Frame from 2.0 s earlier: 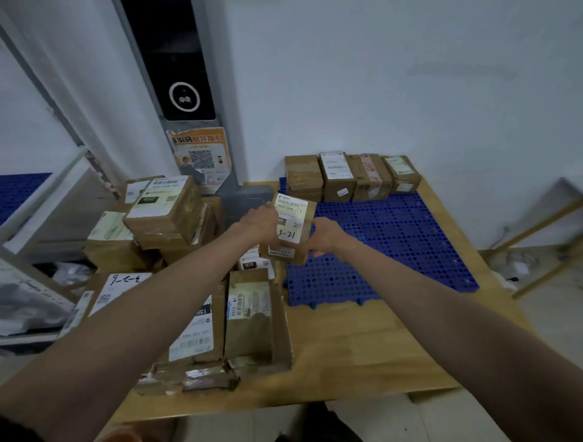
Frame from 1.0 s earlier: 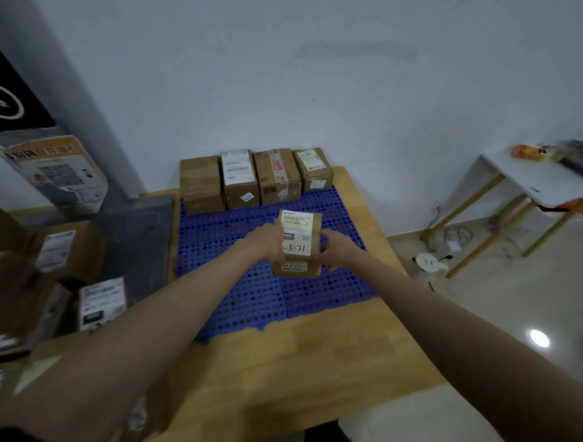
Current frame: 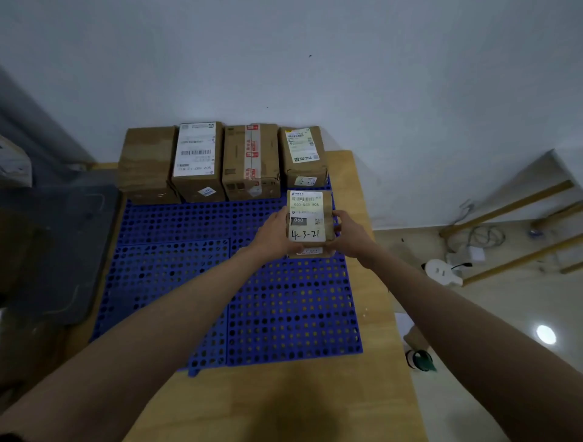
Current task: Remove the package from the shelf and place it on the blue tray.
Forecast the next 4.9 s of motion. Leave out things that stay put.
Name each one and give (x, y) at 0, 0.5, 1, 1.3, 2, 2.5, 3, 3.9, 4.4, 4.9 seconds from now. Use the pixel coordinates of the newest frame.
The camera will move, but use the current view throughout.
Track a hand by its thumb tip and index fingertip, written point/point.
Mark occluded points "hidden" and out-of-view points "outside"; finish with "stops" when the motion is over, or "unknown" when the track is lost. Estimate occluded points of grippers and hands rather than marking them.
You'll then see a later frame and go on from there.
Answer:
small cardboard box marked 4-3-21: (309, 222) (308, 207) stops
narrow cardboard box with yellowish label: outside outside outside outside outside outside outside outside (183, 332) (257, 263)
left hand: (306, 248)/(288, 204) (305, 229)/(289, 192) (304, 236)/(281, 197) (287, 270)/(273, 233) (178, 376)/(172, 327) outside outside outside (145, 411)/(148, 320) (245, 308)/(235, 250)
right hand: (322, 248)/(332, 212) (323, 230)/(329, 197) (320, 230)/(336, 200) (325, 265)/(337, 234) (226, 352)/(231, 311) outside/(54, 406) outside outside (180, 406)/(202, 351) (256, 313)/(276, 268)

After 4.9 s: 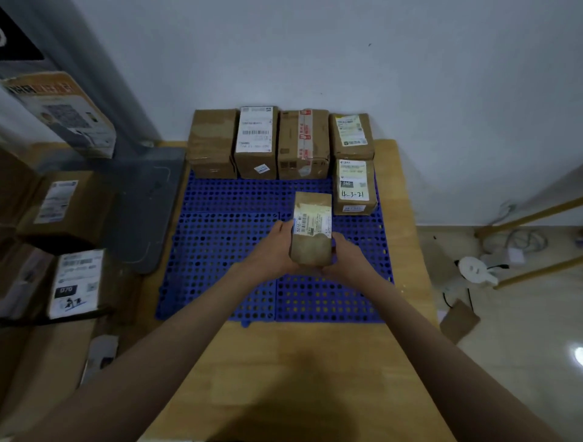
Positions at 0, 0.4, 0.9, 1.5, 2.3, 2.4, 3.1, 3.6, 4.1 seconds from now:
narrow cardboard box with yellowish label: (312, 230) (317, 206) (318, 200) (322, 194) stops
left hand: (302, 266)/(294, 216) (305, 231)/(300, 193) (310, 223)/(302, 186) (273, 252)/(278, 222) (130, 341)/(131, 301) (102, 350)/(106, 317) outside outside outside
right hand: (312, 270)/(329, 235) (313, 233)/(334, 205) (326, 228)/(334, 207) (324, 249)/(326, 227) (202, 319)/(197, 285) (180, 329)/(179, 294) outside/(19, 379) outside outside

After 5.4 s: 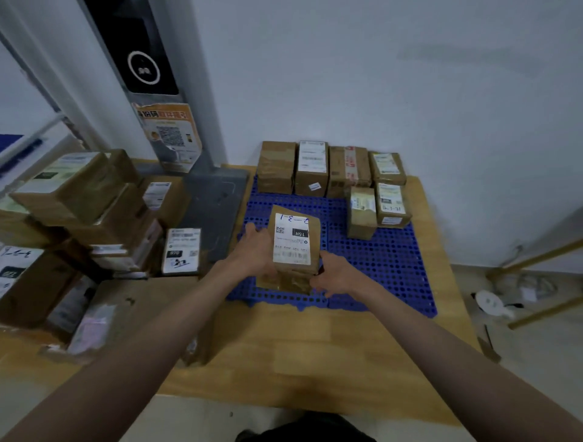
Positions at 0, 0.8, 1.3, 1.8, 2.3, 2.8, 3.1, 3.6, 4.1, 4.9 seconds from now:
cardboard box marked 2-3-1: (293, 244) (333, 218) (331, 205) stops
left hand: (275, 277)/(271, 246) (326, 238)/(315, 209) (326, 218)/(314, 197) (329, 223)/(315, 200) (333, 222)/(316, 198) (305, 227)/(298, 206) (283, 243)/(274, 225) (219, 282)/(209, 269) (173, 283)/(161, 264) (185, 269)/(168, 245)
right hand: (310, 281)/(304, 255) (344, 243)/(353, 230) (341, 221)/(350, 209) (357, 222)/(353, 206) (366, 221)/(357, 208) (349, 227)/(346, 209) (327, 240)/(322, 221) (276, 268)/(275, 256) (217, 276)/(222, 266) (192, 261)/(193, 253)

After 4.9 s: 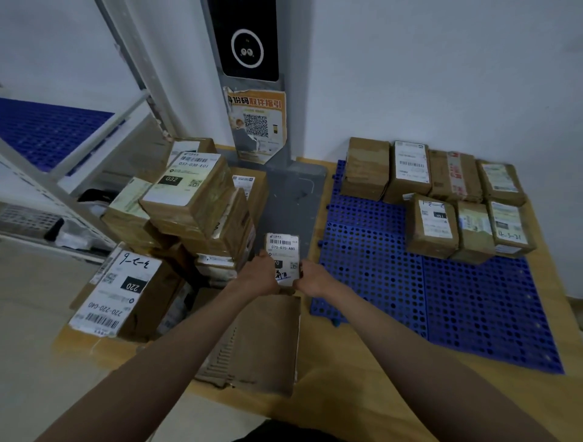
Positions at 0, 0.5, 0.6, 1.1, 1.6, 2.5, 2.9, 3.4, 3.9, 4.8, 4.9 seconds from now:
small box with white 070 label: (283, 260) (319, 248) (334, 249) (389, 245) (397, 216) stops
left hand: (288, 288)/(265, 255) (316, 272)/(301, 244) (330, 274)/(315, 244) (385, 267)/(375, 237) (397, 232)/(387, 207) (392, 233)/(383, 206) (370, 249)/(364, 230) (327, 280)/(324, 260) (250, 331)/(253, 303) (241, 358)/(244, 330) (243, 357)/(246, 327)
right hand: (295, 280)/(292, 269) (329, 274)/(336, 256) (344, 275)/(353, 258) (405, 268)/(410, 251) (413, 232)/(415, 221) (412, 227)/(415, 215) (409, 248)/(406, 229) (380, 279)/(374, 256) (299, 338)/(309, 312) (283, 371)/(294, 344) (285, 370)/(295, 340)

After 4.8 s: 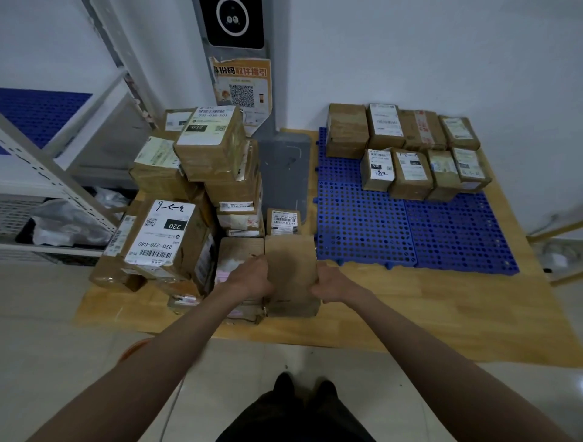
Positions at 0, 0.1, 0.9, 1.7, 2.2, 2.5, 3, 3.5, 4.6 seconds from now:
plain brown cardboard box: (291, 274) (291, 274) (322, 265) (426, 249) (488, 233) (499, 223) (491, 211) (483, 208) (484, 210)
left hand: (273, 285)/(270, 267) (275, 284)/(272, 263) (307, 272)/(303, 257) (433, 258)/(425, 227) (497, 249)/(480, 211) (502, 237)/(486, 199) (495, 222)/(477, 189) (477, 216)/(468, 187) (453, 217)/(436, 199)
right hand: (312, 289)/(314, 271) (314, 288)/(315, 268) (343, 274)/(345, 262) (457, 262)/(460, 246) (530, 249)/(525, 228) (541, 236)/(534, 215) (529, 221)/(521, 202) (515, 216)/(509, 200) (497, 209)/(484, 192)

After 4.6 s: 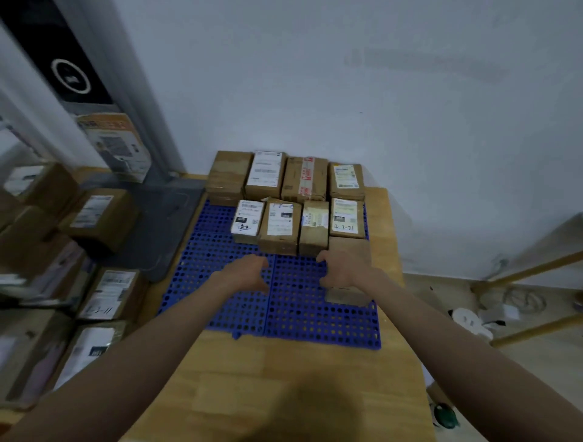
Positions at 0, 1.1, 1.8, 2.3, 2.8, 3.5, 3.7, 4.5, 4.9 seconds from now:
cardboard box with handwritten white 220 label: outside outside outside outside outside outside outside (141, 329) (170, 280)
left hand: (270, 288)/(267, 264) (21, 403)/(23, 380) outside outside outside outside outside (121, 362)/(129, 327) (153, 309)/(157, 281)
right hand: (317, 280)/(317, 257) (90, 376)/(98, 345) outside outside outside outside outside (130, 364)/(147, 329) (163, 307)/(177, 281)

